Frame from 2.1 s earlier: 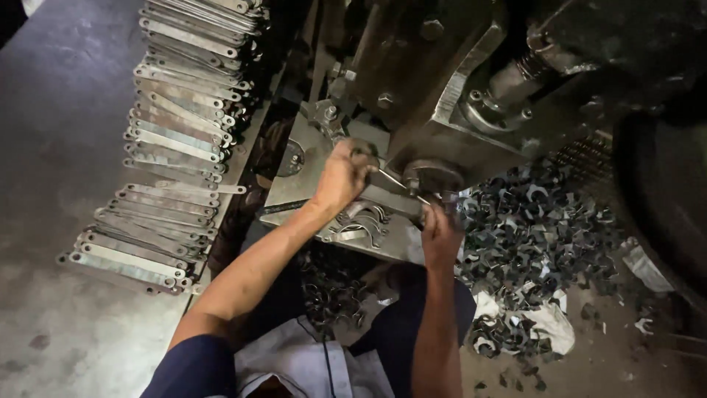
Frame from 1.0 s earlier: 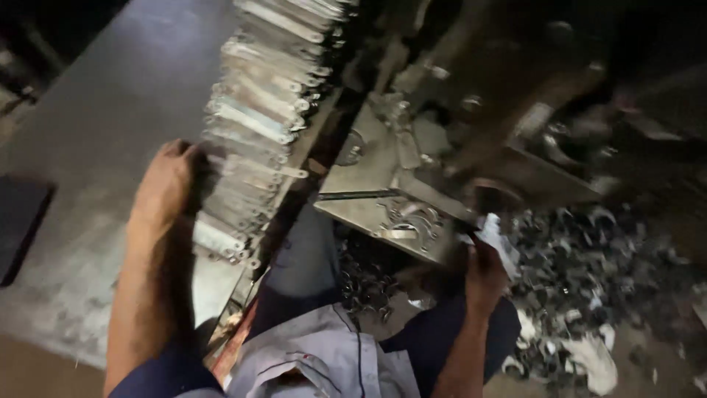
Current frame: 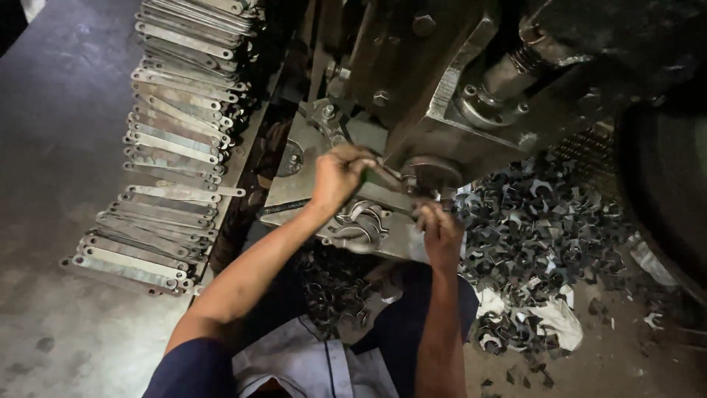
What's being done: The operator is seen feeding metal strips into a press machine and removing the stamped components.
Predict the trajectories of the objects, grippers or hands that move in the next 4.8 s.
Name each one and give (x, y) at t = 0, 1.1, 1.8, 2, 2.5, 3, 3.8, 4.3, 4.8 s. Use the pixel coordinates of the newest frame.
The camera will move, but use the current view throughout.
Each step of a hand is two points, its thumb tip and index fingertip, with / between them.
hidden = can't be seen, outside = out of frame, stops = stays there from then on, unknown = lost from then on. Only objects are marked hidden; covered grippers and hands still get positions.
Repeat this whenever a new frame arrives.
flat metal strip: hidden (175, 211) (329, 197) (384, 186) hidden hidden hidden hidden hidden
flat metal strip: hidden hidden hidden hidden hidden (172, 207) (248, 188) (410, 164) hidden
left hand: (368, 163)/(370, 158) (129, 205)/(139, 200) (320, 184)/(325, 173) (361, 164)/(364, 157) (367, 171)/(369, 159) (127, 206)/(133, 189) (247, 179)/(259, 168) (370, 153)/(372, 149) (374, 155)/(377, 141)
right hand: (421, 212)/(414, 210) (429, 242)/(433, 237) (395, 197)/(402, 194) (410, 202)/(399, 196) (441, 195)/(451, 186) (430, 241)/(433, 236) (393, 197)/(412, 187) (442, 187)/(439, 179) (459, 177)/(448, 166)

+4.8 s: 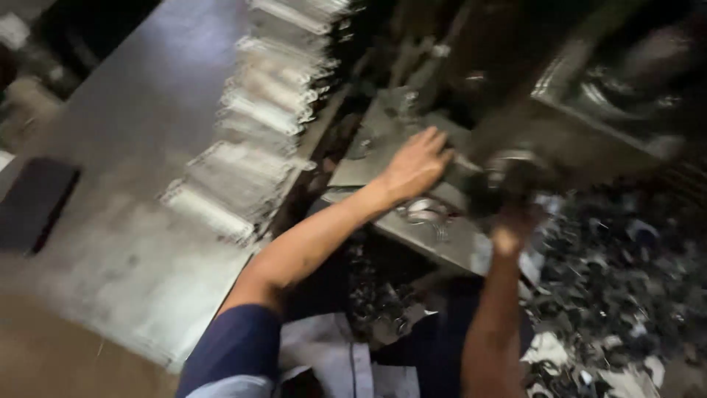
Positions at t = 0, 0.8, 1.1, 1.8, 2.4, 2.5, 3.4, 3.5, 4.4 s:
flat metal strip: hidden (229, 171) (251, 167) (465, 176) hidden hidden hidden hidden hidden
left hand: (434, 169)/(440, 155) (200, 155)/(203, 156) (215, 160)/(225, 149) (426, 157)/(436, 154) (424, 174)/(426, 162) (423, 177)/(425, 165) (211, 152)/(215, 147) (202, 168)/(209, 160) (193, 170)/(195, 160)
right hand: (524, 207)/(513, 194) (468, 261)/(479, 256) (470, 270)/(475, 260) (508, 205)/(511, 201) (500, 207)/(516, 205) (504, 204)/(526, 200) (525, 267)/(527, 264) (526, 261)/(526, 260) (518, 263)/(519, 261)

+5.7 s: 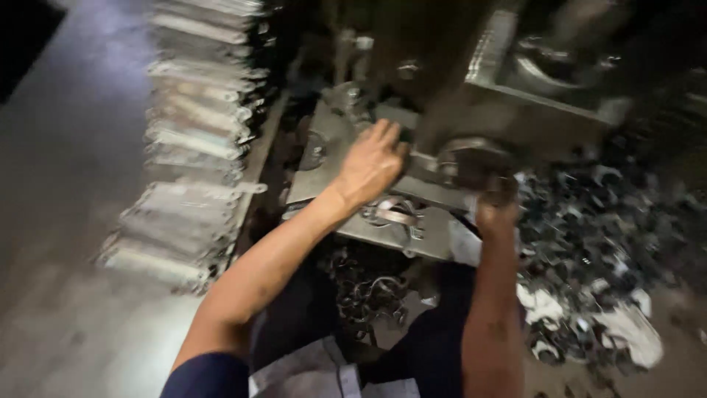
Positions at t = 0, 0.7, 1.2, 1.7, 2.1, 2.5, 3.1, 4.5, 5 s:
flat metal strip: hidden hidden (189, 204) (312, 195) (438, 163) hidden hidden hidden hidden
left hand: (396, 158)/(399, 144) (151, 193)/(154, 188) (153, 194)/(153, 186) (303, 187)/(311, 172) (401, 154)/(412, 145) (391, 164)/(401, 144) (134, 195)/(153, 201) (392, 150)/(400, 146) (373, 168)/(385, 145)
right hand: (489, 179)/(499, 169) (454, 237)/(461, 230) (463, 236)/(468, 230) (408, 187)/(429, 168) (483, 190)/(487, 180) (493, 188)/(504, 186) (455, 247)/(464, 239) (464, 198)/(459, 193) (485, 183)/(500, 169)

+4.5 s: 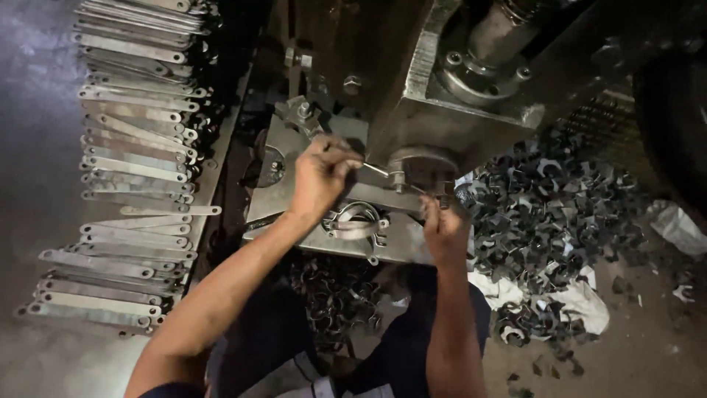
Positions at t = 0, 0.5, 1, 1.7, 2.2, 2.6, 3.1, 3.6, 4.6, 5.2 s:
flat metal strip: hidden hidden (146, 236) (287, 248) (383, 174) hidden hidden hidden hidden hidden
flat metal strip: hidden hidden hidden hidden hidden hidden (137, 236) (183, 212) hidden hidden
left hand: (348, 161)/(355, 157) (331, 180)/(340, 157) (101, 226)/(116, 227) (273, 217)/(279, 207) (349, 163)/(352, 155) (341, 176)/(351, 155) (87, 252)/(99, 238) (183, 204)/(191, 192) (298, 200)/(314, 178) (58, 259)/(69, 241)
right hand: (420, 202)/(416, 198) (442, 187)/(455, 173) (427, 255)/(434, 247) (397, 236)/(398, 226) (415, 200)/(412, 204) (451, 183)/(458, 178) (417, 248)/(424, 237) (398, 223)/(402, 213) (448, 196)/(454, 187) (428, 244)/(433, 239)

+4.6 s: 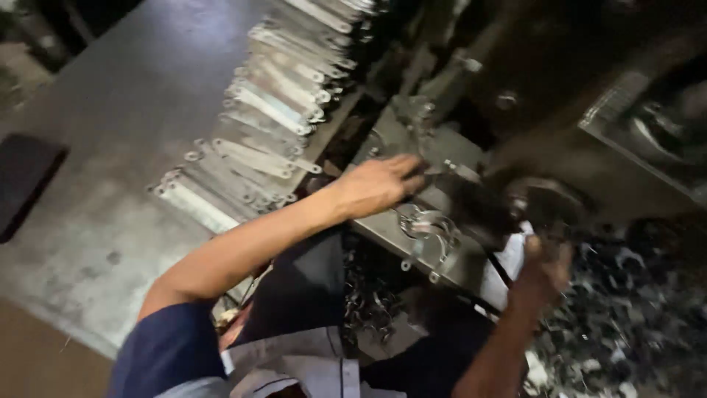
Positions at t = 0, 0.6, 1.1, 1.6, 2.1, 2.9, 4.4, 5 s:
flat metal strip: hidden hidden (339, 179) (485, 189) hidden hidden hidden hidden
flat metal strip: hidden hidden hidden hidden hidden hidden (243, 162) (267, 148)
left hand: (394, 184)/(416, 169) (180, 157)/(192, 145) (330, 171)/(341, 158) (449, 167)/(461, 161) (403, 179)/(427, 161) (227, 162)/(232, 149) (184, 168)/(206, 136) (250, 138)/(261, 126)
right hand: (531, 236)/(539, 230) (491, 274)/(497, 271) (465, 251)/(475, 242) (513, 228)/(510, 221) (532, 227)/(542, 211) (470, 265)/(472, 258) (486, 285)/(495, 276) (479, 269)/(483, 262)

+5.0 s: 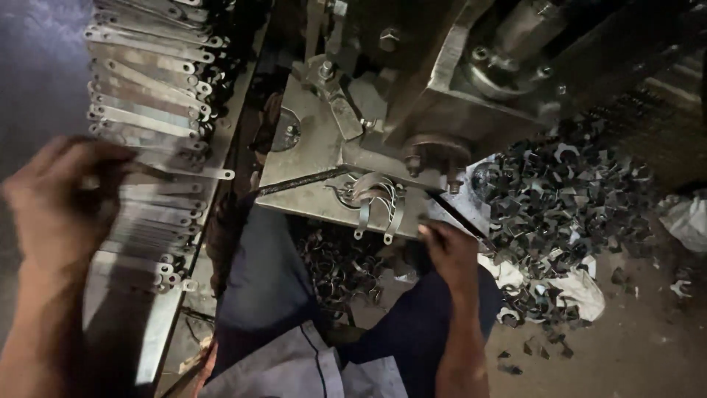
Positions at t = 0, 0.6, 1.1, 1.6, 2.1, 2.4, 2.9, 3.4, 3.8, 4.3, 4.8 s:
flat metal strip: (155, 174) (410, 149) hidden hidden hidden hidden hidden hidden hidden hidden hidden
flat metal strip: hidden hidden hidden (150, 212) (151, 199) (347, 185) hidden hidden hidden hidden hidden
flat metal strip: hidden hidden hidden hidden hidden hidden hidden hidden (149, 208) (147, 181) (386, 157)
left hand: (129, 168)/(136, 152) (369, 136)/(378, 126) (338, 153)/(356, 128) (105, 215)/(113, 198) (114, 198)/(114, 181) (333, 158)/(337, 150) (360, 144)/(360, 134) (335, 164)/(345, 138) (95, 197)/(109, 192) (115, 174)/(118, 171) (358, 135)/(359, 128)
right hand: (427, 227)/(429, 219) (447, 176)/(444, 172) (444, 168)/(452, 159) (425, 224)/(432, 214) (426, 226)/(427, 218) (398, 178)/(414, 156) (452, 166)/(465, 159) (450, 158)/(464, 148) (435, 222)/(443, 209) (435, 220)/(439, 212) (423, 190)/(420, 195)

